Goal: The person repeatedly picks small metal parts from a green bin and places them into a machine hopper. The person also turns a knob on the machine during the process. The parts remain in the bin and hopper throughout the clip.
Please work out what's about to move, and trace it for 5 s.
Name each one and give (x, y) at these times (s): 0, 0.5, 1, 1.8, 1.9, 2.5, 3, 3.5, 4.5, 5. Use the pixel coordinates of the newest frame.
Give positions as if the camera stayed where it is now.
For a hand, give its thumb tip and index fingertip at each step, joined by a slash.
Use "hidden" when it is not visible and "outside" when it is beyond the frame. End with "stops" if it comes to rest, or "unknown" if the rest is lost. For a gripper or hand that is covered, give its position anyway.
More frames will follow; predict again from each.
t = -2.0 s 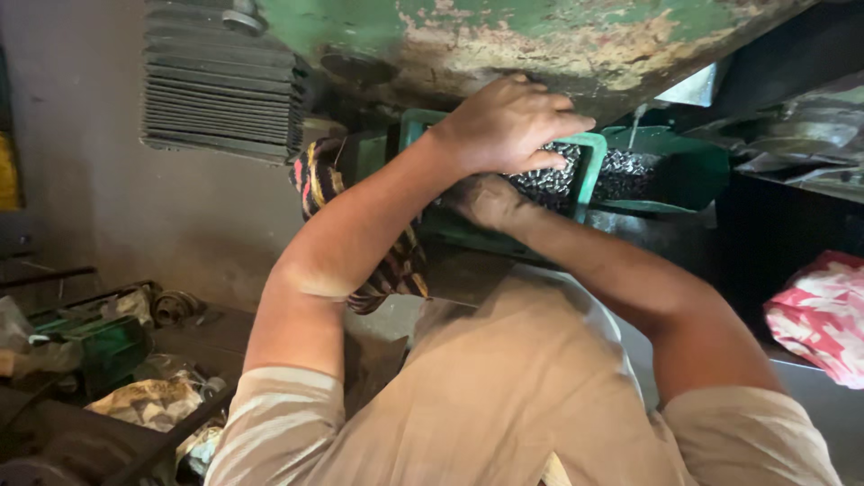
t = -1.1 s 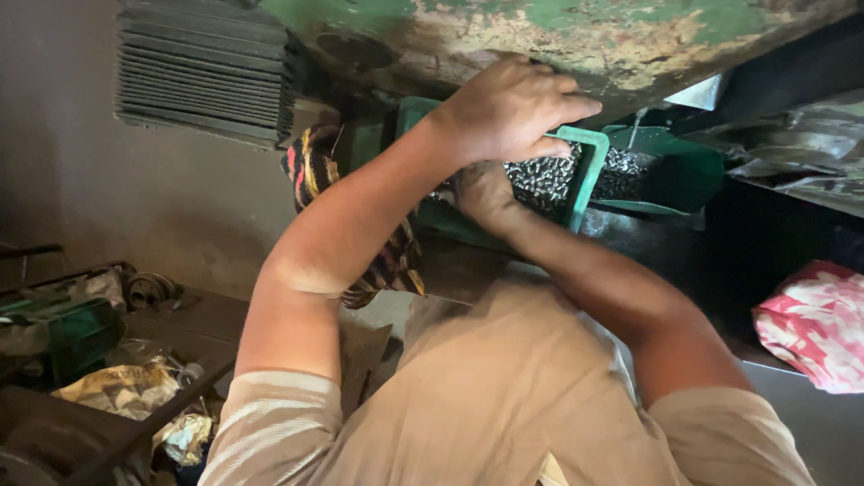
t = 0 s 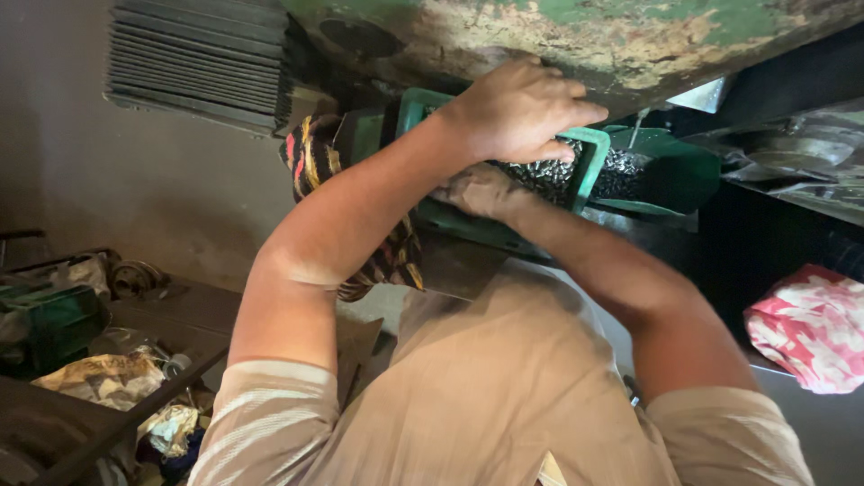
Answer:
handful of small metal pins: hidden hidden hidden hidden hidden hidden (543, 198) (553, 203) (573, 211) (541, 206)
left hand: (559, 158)/(593, 112) (554, 155)/(587, 110) (555, 155)/(590, 109) (550, 168)/(584, 123) (554, 168)/(590, 123) (559, 170)/(598, 121) (585, 178)/(628, 125) (633, 207)/(685, 156) (608, 188)/(633, 147) (593, 185)/(619, 141)
right hand: (438, 188)/(429, 166) (445, 189)/(425, 167) (465, 163)/(453, 147) (470, 195)/(477, 194) (470, 195)/(477, 195) (457, 207)/(469, 187) (565, 130)/(533, 122) (573, 147)/(552, 117) (589, 168)/(578, 164) (558, 178)/(547, 169)

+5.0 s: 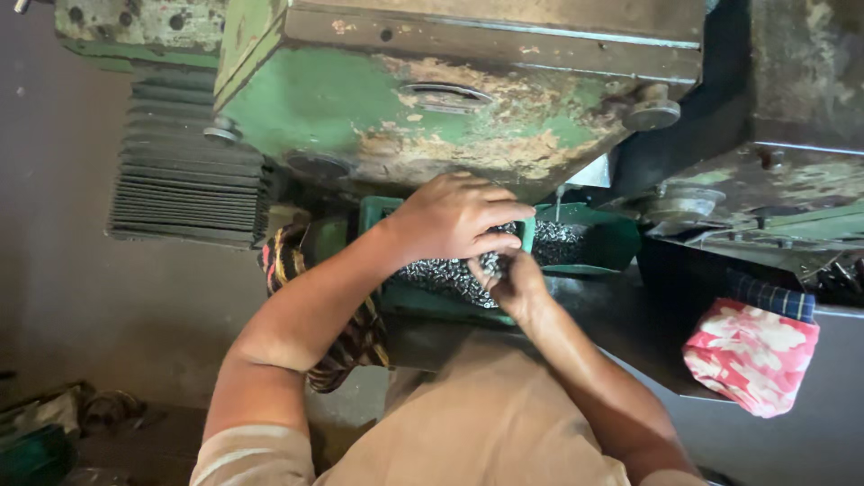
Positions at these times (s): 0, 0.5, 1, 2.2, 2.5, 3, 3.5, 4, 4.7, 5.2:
handful of small metal pins: (491, 265) (516, 265) (522, 268) (569, 317) (573, 324) (575, 320) (569, 281) (591, 221) (592, 182) (598, 173)
left hand: (512, 248)/(525, 212) (514, 245)/(524, 212) (515, 246)/(527, 211) (506, 254)/(519, 217) (505, 258)/(521, 217) (507, 257)/(525, 217) (510, 281)/(538, 246) (514, 290)/(541, 257) (505, 279)/(528, 249) (507, 280)/(531, 250)
right hand: (502, 239)/(491, 232) (520, 238)/(513, 230) (526, 249)/(518, 235) (578, 286)/(571, 307) (577, 291)/(572, 311) (585, 284)/(575, 305) (585, 261)/(577, 248) (608, 203)/(613, 188) (612, 152)/(609, 145) (613, 151)/(610, 146)

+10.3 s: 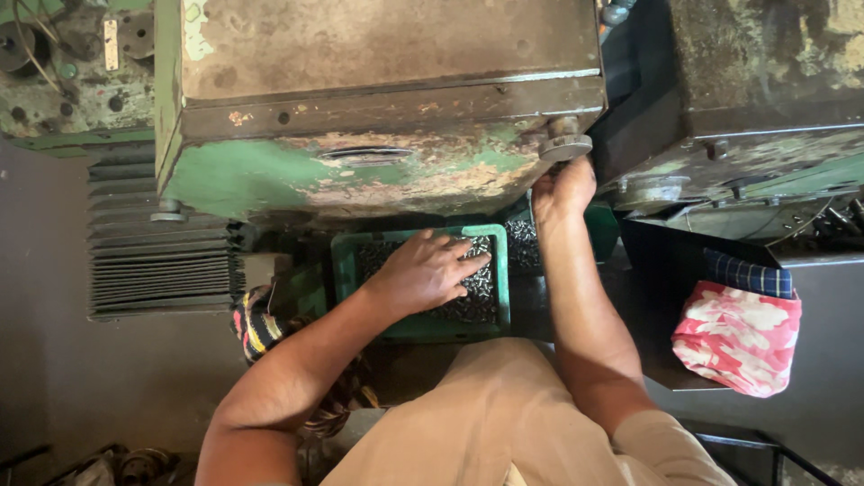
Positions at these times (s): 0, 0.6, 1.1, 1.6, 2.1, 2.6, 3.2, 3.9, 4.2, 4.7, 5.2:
right hand: (579, 140)/(566, 127) (568, 130)/(563, 127) (568, 129)/(561, 126) (570, 126)/(563, 122) (570, 131)/(561, 127) (571, 142)/(559, 132) (575, 142)/(563, 133) (574, 140)/(567, 130) (567, 134)/(561, 126) stops

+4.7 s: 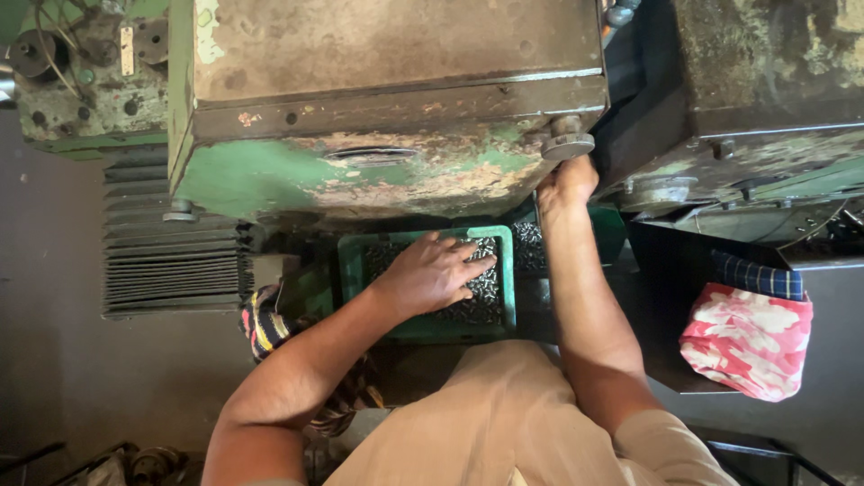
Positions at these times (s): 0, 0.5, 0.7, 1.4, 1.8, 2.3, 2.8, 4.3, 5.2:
left hand: (466, 298)/(490, 260) (465, 298)/(490, 260) (466, 295)/(490, 258) (467, 298)/(491, 259) (466, 297)/(490, 259) (464, 297)/(488, 259) (464, 298)/(489, 261) (464, 298)/(489, 261) (475, 308)/(503, 272)

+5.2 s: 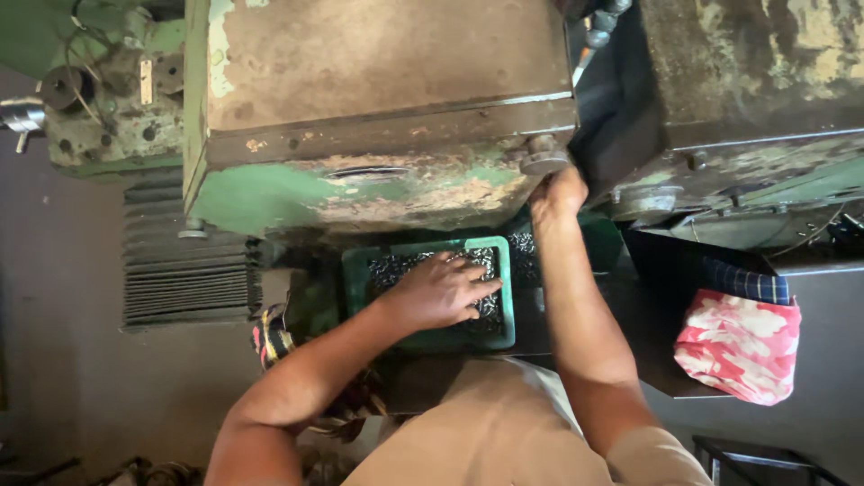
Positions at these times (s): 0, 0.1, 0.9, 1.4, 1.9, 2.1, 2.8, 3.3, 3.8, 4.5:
left hand: (474, 318)/(501, 283) (477, 323)/(504, 286) (490, 332)/(502, 298) (483, 323)/(504, 290) (478, 346)/(507, 312) (474, 348)/(502, 312) stops

